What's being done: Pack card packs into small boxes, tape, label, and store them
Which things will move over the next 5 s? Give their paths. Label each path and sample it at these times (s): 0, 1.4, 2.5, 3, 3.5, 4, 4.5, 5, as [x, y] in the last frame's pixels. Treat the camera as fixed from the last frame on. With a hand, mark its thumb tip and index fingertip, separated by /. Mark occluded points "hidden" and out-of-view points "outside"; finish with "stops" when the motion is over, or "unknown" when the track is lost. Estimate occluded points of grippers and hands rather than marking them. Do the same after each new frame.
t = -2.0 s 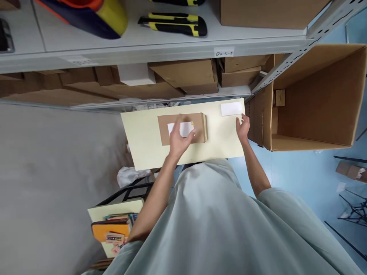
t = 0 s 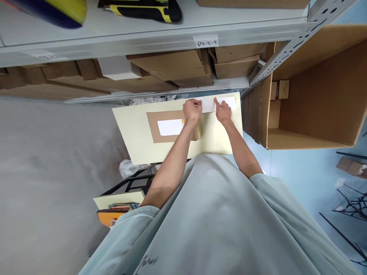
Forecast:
white adhesive label: [205, 104] [142, 155] [82, 194] [97, 175] [109, 174] [130, 155] [160, 145] [157, 145]
left hand: [200, 101]/[200, 105] [114, 183]/[142, 172] [71, 196]/[88, 188] [104, 149]/[105, 150] [71, 134]/[72, 130] [110, 170]/[129, 159] [151, 153]/[152, 152] [151, 156]/[156, 154]
right hand: [218, 109]/[215, 99] [128, 169]/[154, 162] [61, 195]/[89, 187] [101, 181]/[111, 179] [99, 178]/[121, 174] [137, 174]/[148, 172] [163, 167]/[169, 170] [168, 157]/[177, 159]

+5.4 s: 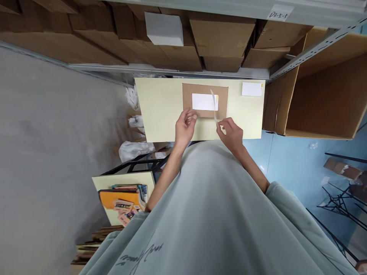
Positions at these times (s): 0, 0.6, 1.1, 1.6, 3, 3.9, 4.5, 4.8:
white adhesive label: [214, 107] [206, 122] [205, 102] stops
left hand: [199, 115]/[193, 109] [192, 113]/[191, 115] [193, 99]/[191, 101] [193, 99]/[191, 101] [202, 108]/[192, 102] [197, 99]/[193, 100] [194, 92]/[191, 94] [209, 104]/[209, 95]
right hand: [216, 123]/[217, 128] [219, 125]/[219, 128] [218, 102]/[220, 105] [216, 101]/[220, 104] [212, 103]/[218, 104] [215, 95]/[218, 101] [219, 94]/[221, 96] [206, 105]/[206, 94]

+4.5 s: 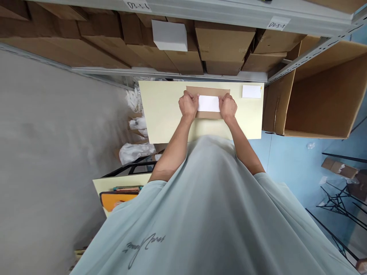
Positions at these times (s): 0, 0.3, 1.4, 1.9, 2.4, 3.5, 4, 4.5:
small brown cardboard box: [208, 103] [208, 103] [208, 103] [215, 111] [237, 126] [295, 111] [280, 111] [275, 107]
white adhesive label: [209, 103] [208, 101] [208, 101] [218, 99] hidden hidden hidden hidden
left hand: [196, 94]/[194, 96] [212, 106]/[211, 98] [196, 109]/[193, 98] [196, 115]/[191, 104] [222, 119]/[221, 117] [297, 103]/[294, 102] [281, 109]/[279, 104] unknown
right hand: [220, 96]/[222, 98] [209, 107]/[208, 96] [222, 108]/[225, 99] [234, 121]/[240, 117] [255, 131]/[249, 130] [299, 116]/[290, 114] unknown

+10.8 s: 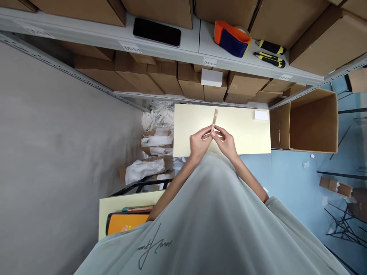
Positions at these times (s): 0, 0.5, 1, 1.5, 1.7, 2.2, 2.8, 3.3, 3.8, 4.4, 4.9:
pink card pack: [214, 122] [225, 123] [222, 116] [224, 123] [223, 125] [224, 132] [225, 131] [222, 130] [222, 130] [217, 131] [220, 126]
left hand: [216, 132]/[214, 127] [216, 127]/[213, 126] [220, 126]/[217, 124] [213, 125]/[209, 121] [214, 129]/[210, 126] [209, 133]/[212, 134] [213, 133]/[207, 132] [211, 132]/[211, 129] [213, 129]/[211, 134] [210, 131]/[207, 128] [211, 131]/[206, 125]
right hand: [212, 131]/[212, 126] [231, 125]/[225, 123] [221, 128]/[218, 123] [229, 126]/[224, 126] [229, 129]/[224, 127] [231, 132]/[226, 133] [234, 131]/[230, 127] [234, 130]/[229, 128] [232, 127]/[228, 133] [228, 131]/[228, 129] [227, 127]/[224, 126]

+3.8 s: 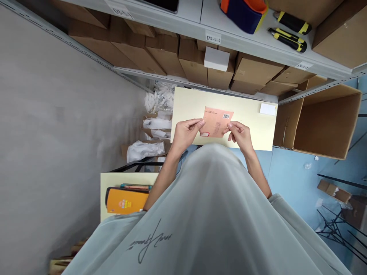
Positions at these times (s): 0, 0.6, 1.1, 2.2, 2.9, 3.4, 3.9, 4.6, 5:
pink card pack: [216, 123] [211, 123] [215, 119] [183, 101] [180, 99] stops
white foam wrap sheet: [145, 151] [145, 151] [145, 151] [145, 151] [145, 151] [145, 151] [140, 150] [140, 152] [151, 138]
left hand: [206, 121]/[206, 125] [204, 122]/[202, 119] [205, 122]/[200, 115] [175, 109]/[179, 102] [159, 140]/[159, 138] [145, 152]/[142, 152] unknown
right hand: [229, 121]/[226, 126] [224, 124]/[225, 122] [223, 120]/[221, 118] [191, 106]/[190, 103] [165, 127]/[169, 128] [141, 149]/[145, 148] [139, 154]/[141, 151] [134, 155]/[136, 154] [124, 143]/[137, 142]

